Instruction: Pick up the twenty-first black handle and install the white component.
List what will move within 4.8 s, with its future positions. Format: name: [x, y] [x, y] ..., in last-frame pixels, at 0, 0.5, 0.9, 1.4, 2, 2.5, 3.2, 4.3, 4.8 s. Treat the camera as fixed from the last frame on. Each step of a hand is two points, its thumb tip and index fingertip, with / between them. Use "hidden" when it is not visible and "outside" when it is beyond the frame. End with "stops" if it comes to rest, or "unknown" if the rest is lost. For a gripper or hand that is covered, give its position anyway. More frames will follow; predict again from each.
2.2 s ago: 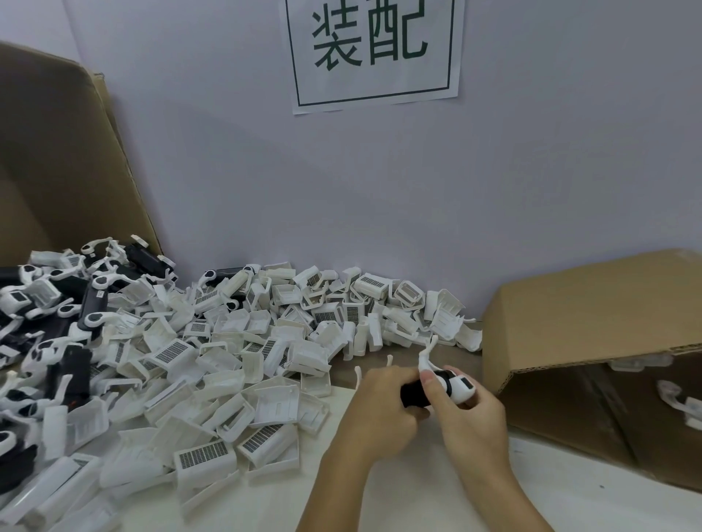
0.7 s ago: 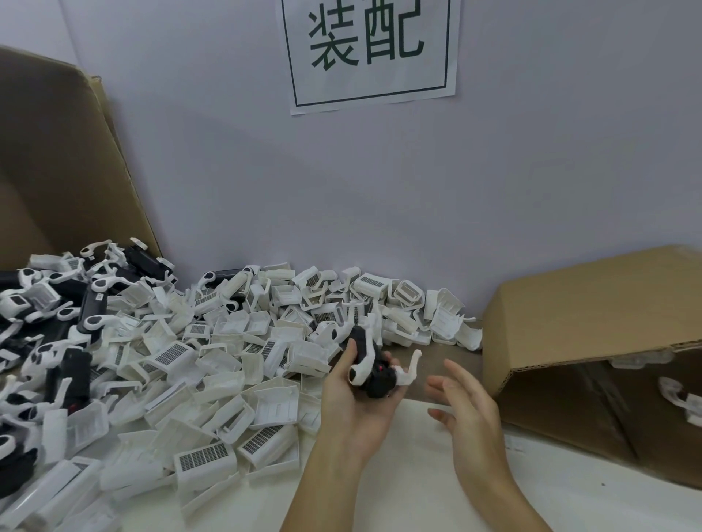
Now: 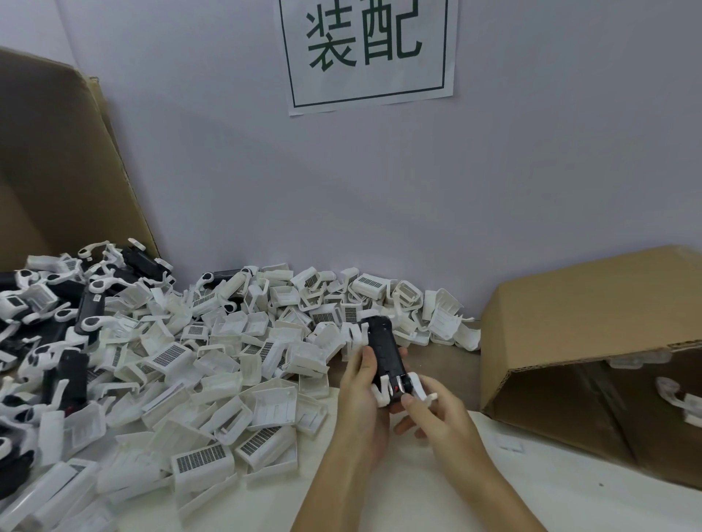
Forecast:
black handle with white legs: [385, 358] [397, 362] [400, 359] [399, 361] [400, 362] [416, 364] [367, 368] hidden hidden
white cover with grid pattern: [273, 407] [273, 407] [273, 407] [273, 407] [273, 407] [273, 407] [273, 407] [273, 407] [255, 405]
left hand: [371, 344]/[393, 345] [386, 351]/[407, 352] [393, 352]/[411, 347] [393, 352]/[411, 351] [393, 352]/[411, 346] [384, 356]/[400, 367] [358, 345]/[377, 356] unknown
right hand: [401, 396]/[391, 380] [403, 396]/[399, 380] [407, 397]/[403, 377] [405, 401]/[401, 379] [402, 396]/[404, 369] [420, 379]/[418, 372] [434, 401]/[425, 359] [324, 370]/[310, 349] [279, 399]/[274, 392]

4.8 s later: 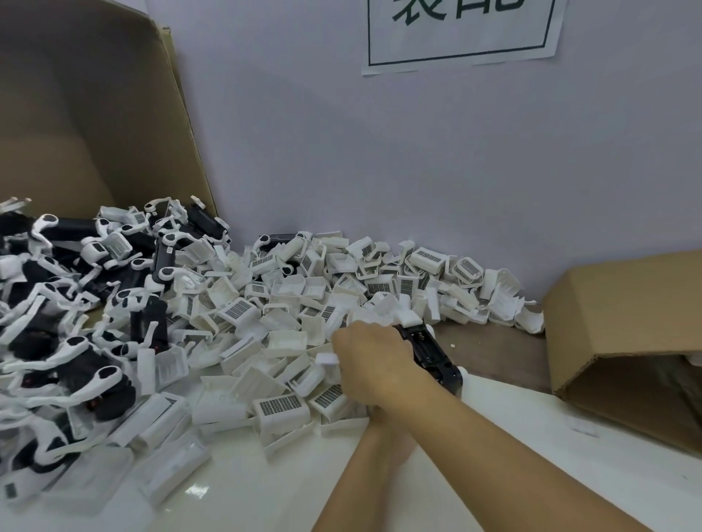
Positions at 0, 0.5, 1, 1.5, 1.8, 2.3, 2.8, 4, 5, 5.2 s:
black handle with white legs: hidden [437, 357] [456, 354] [465, 367] [465, 369] [457, 362] [476, 362] [474, 357] stops
white cover with grid pattern: [328, 363] [517, 342] [511, 365] [480, 361] [478, 362] [458, 359] [476, 363] [472, 354] [478, 348] [477, 349]
right hand: [351, 360]/[346, 353] [506, 339]/[498, 328] [504, 352]/[502, 347] [464, 357]/[480, 346] [461, 358]/[478, 352] [475, 349]/[464, 347] [485, 341]/[460, 350] [484, 347]/[461, 346] [479, 357]/[471, 341] [479, 356]/[470, 340]

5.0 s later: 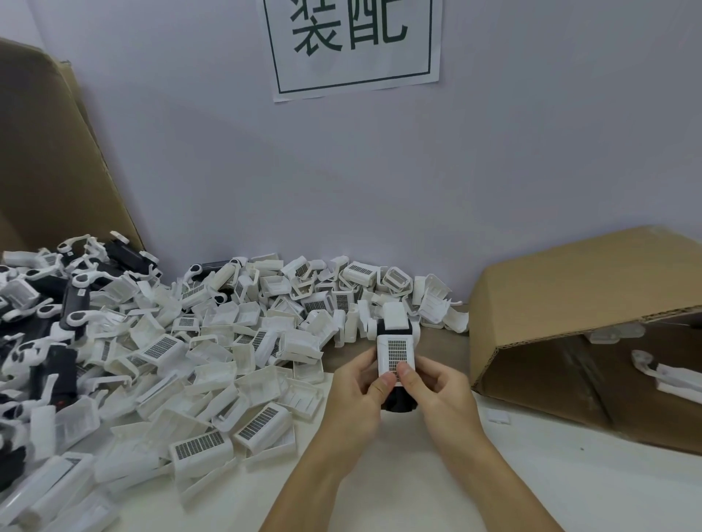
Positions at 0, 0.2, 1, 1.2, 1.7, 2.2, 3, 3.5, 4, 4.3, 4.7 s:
black handle with white legs: [396, 360] [395, 360] [375, 360] [368, 357] [353, 358] [363, 353] [373, 338] [374, 337] [335, 338] [330, 343] [352, 341]
white cover with grid pattern: [396, 355] [395, 356] [367, 352] [356, 350] hidden hidden [368, 348] [369, 347] hidden hidden hidden
left hand: [387, 371]/[401, 345] [387, 373]/[401, 347] [391, 351]/[370, 354] [358, 344]/[379, 357] [358, 335]/[397, 339] [356, 337]/[381, 338] [382, 355]/[366, 315] [383, 352]/[367, 315] [323, 322]/[360, 323] [323, 332]/[370, 324] [345, 323]/[357, 330]
right hand: [397, 364]/[388, 349] [396, 363]/[387, 349] [433, 360]/[412, 350] [437, 360]/[420, 344] [435, 359]/[419, 344] stops

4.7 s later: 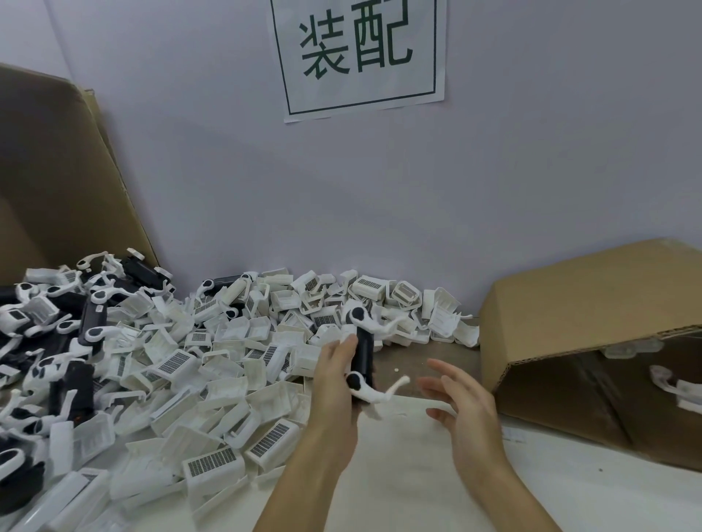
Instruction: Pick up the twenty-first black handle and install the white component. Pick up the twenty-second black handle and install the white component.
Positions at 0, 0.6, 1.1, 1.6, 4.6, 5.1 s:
black handle with white legs: [362, 356] [356, 350] [424, 365] [601, 216] hidden hidden
white cover with grid pattern: hidden [352, 354] [425, 356] hidden hidden hidden
left hand: [355, 339]/[367, 345] [385, 338]/[348, 344] [367, 347]/[399, 356] [350, 379]/[370, 381] unknown
right hand: [442, 378]/[425, 361] [402, 387]/[397, 359] [409, 368]/[407, 384] [605, 211]/[587, 202] unknown

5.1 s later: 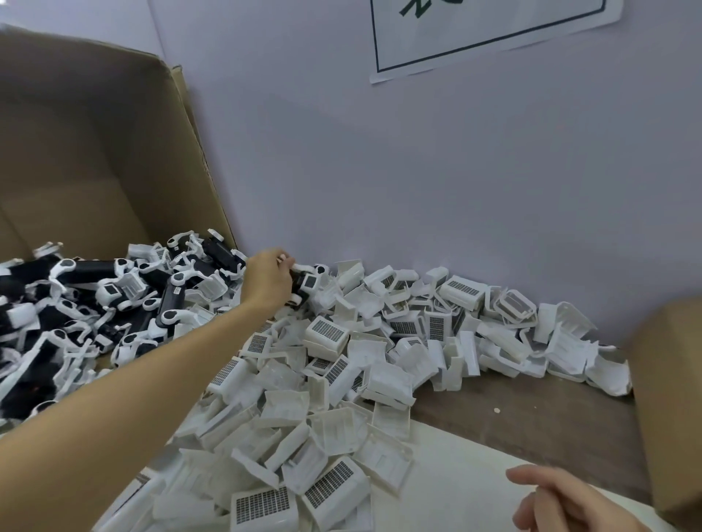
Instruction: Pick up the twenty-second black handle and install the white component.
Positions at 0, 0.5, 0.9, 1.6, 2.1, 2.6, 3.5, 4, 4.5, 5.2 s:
black handle with white legs: [301, 282] [423, 290] [510, 449] [513, 422] [541, 433] [550, 439] [571, 475] [540, 419] [457, 405] [526, 421]
left hand: [286, 257]/[291, 266] [375, 238]/[388, 254] [438, 383]/[456, 405] [513, 392]/[523, 401] [551, 412]/[562, 420] [554, 418]/[561, 429] [546, 486]/[584, 477] [535, 443]/[543, 425] [481, 371]/[476, 390] [511, 401]/[526, 390]
right hand: [527, 504]/[497, 501] [521, 491]/[514, 444] [505, 501]/[509, 453] [499, 473]/[529, 420] [502, 479]/[529, 452] [509, 486]/[550, 480] [551, 460]/[587, 428] [581, 467]/[612, 404] [594, 469]/[588, 417] [534, 470]/[521, 453]

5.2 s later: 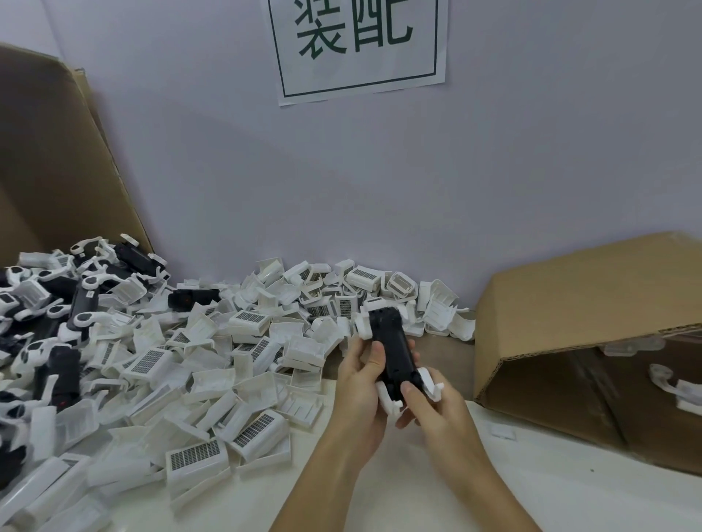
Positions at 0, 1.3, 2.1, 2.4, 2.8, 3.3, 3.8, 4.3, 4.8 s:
black handle with white legs: [394, 353] [400, 353] [395, 354] [392, 356] [420, 347] [380, 348] [377, 371] [365, 369] hidden
left hand: [382, 339]/[395, 334] [390, 345]/[400, 333] [385, 341]/[401, 336] [382, 341]/[396, 337] [386, 338]/[403, 354] [371, 324]/[386, 341] [366, 350]/[386, 356] [350, 348]/[366, 356] unknown
right hand: [400, 385]/[391, 375] [406, 383]/[400, 360] [402, 385]/[398, 373] [398, 384]/[394, 364] [418, 368]/[421, 352] [407, 403]/[393, 349] [431, 388]/[418, 361] [419, 364]/[405, 348] unknown

